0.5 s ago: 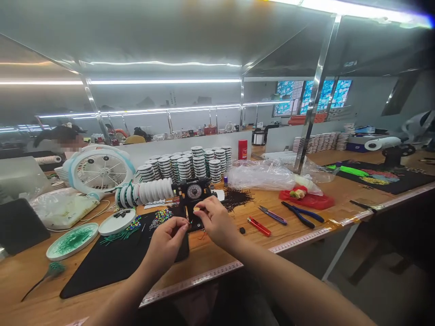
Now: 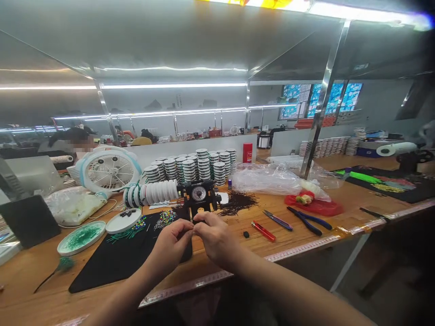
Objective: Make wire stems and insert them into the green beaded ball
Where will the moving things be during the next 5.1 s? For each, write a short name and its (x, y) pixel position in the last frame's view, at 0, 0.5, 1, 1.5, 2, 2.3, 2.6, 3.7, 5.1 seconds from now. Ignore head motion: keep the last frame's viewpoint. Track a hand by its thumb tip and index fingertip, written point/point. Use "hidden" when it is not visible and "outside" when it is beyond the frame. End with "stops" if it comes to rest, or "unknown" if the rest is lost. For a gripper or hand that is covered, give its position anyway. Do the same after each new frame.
thin dark wire stem with bead: (193, 227) (201, 224) (198, 226) (198, 231) (202, 229) (203, 227) (203, 227) (200, 230) (201, 232)
left hand: (195, 231)/(198, 234) (191, 232)/(202, 231) (191, 229)/(197, 230) (201, 225)/(197, 232) (205, 229)/(202, 227) (206, 227)/(203, 226) (204, 225)/(202, 226) (202, 224)/(198, 224) (200, 233)/(199, 240)
right hand: (201, 233)/(193, 236) (199, 216)/(199, 222) (201, 227)/(199, 230) (202, 228)/(196, 232) (206, 226)/(201, 229) (206, 227)/(202, 229) (205, 227)/(201, 230) (204, 233)/(200, 235) (205, 232)/(202, 234)

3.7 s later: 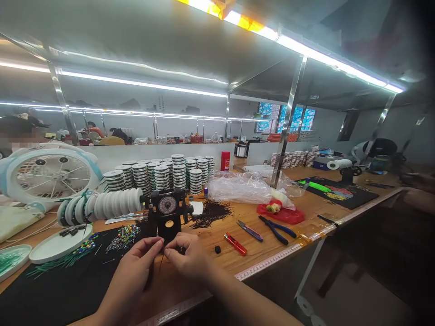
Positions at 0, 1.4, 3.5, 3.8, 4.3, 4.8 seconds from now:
left hand: (166, 240)/(163, 240) (162, 252)/(161, 261) (172, 249)/(170, 255) (164, 256)/(170, 250) (167, 253)/(173, 253) (165, 250)/(163, 255)
right hand: (167, 251)/(163, 254) (170, 249)/(165, 253) (174, 253)/(171, 259) (173, 251)/(170, 260) (168, 253)/(163, 260) (166, 255)/(169, 256)

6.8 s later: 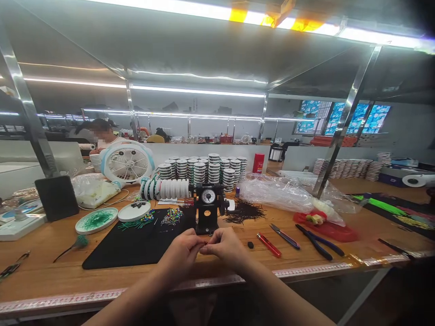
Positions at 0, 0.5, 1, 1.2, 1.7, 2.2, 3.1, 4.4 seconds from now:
thin dark wire stem with bead: (206, 244) (205, 240) (205, 236) (206, 234) (200, 238) (203, 239) hidden (204, 228)
left hand: (201, 243)/(204, 256) (202, 241)/(202, 258) (204, 233)/(199, 242) (203, 233)/(199, 240) (205, 237)/(203, 244) (205, 240)/(201, 248) (202, 240)/(199, 254) (203, 230)/(204, 234)
right hand: (201, 251)/(210, 249) (200, 243)/(207, 239) (210, 240)/(215, 234) (214, 242)/(216, 239) (200, 244)/(202, 241) (200, 246)/(205, 247) (200, 240)/(206, 237) (208, 223)/(207, 230)

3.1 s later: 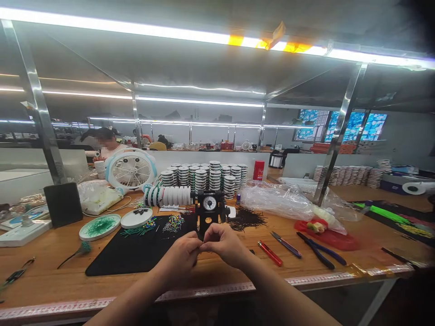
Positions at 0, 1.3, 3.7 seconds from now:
left hand: (203, 245)/(201, 260) (204, 236)/(205, 241) outside
right hand: (201, 246)/(208, 243) (209, 229)/(209, 237) (218, 311)/(219, 322)

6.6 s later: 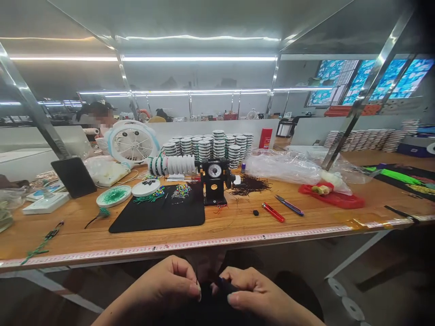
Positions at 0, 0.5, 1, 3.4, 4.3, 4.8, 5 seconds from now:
blue-handled pliers: (226, 287) (215, 277) (217, 272) (315, 205) stops
thin dark wire stem with bead: (198, 284) (204, 282) (195, 250) hidden (267, 214) (264, 201) (269, 202)
left hand: (199, 289)/(195, 291) (204, 283)/(198, 287) (197, 251)/(197, 269) unknown
right hand: (233, 298)/(234, 314) (219, 287)/(227, 300) (217, 282)/(228, 302) (297, 206)/(291, 206) (273, 206)/(278, 212) (283, 206)/(275, 221) (277, 206)/(274, 219)

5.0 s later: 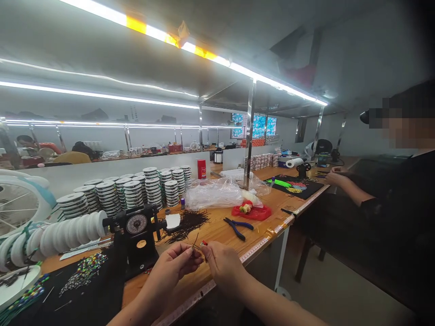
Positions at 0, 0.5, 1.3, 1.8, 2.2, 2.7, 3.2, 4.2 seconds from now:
red lighter: (205, 245) (207, 249) (205, 233) (235, 308) (260, 308) outside outside outside
thin dark wire stem with bead: (195, 244) (201, 243) (185, 263) (215, 300) outside (240, 325) (234, 318) outside
left hand: (195, 247)/(197, 253) (201, 239)/(196, 245) (188, 260)/(186, 264) unknown
right hand: (205, 246)/(206, 261) (209, 234)/(210, 246) (202, 240)/(201, 240) (227, 322)/(232, 322) (256, 312)/(251, 320) (245, 305)/outside unknown

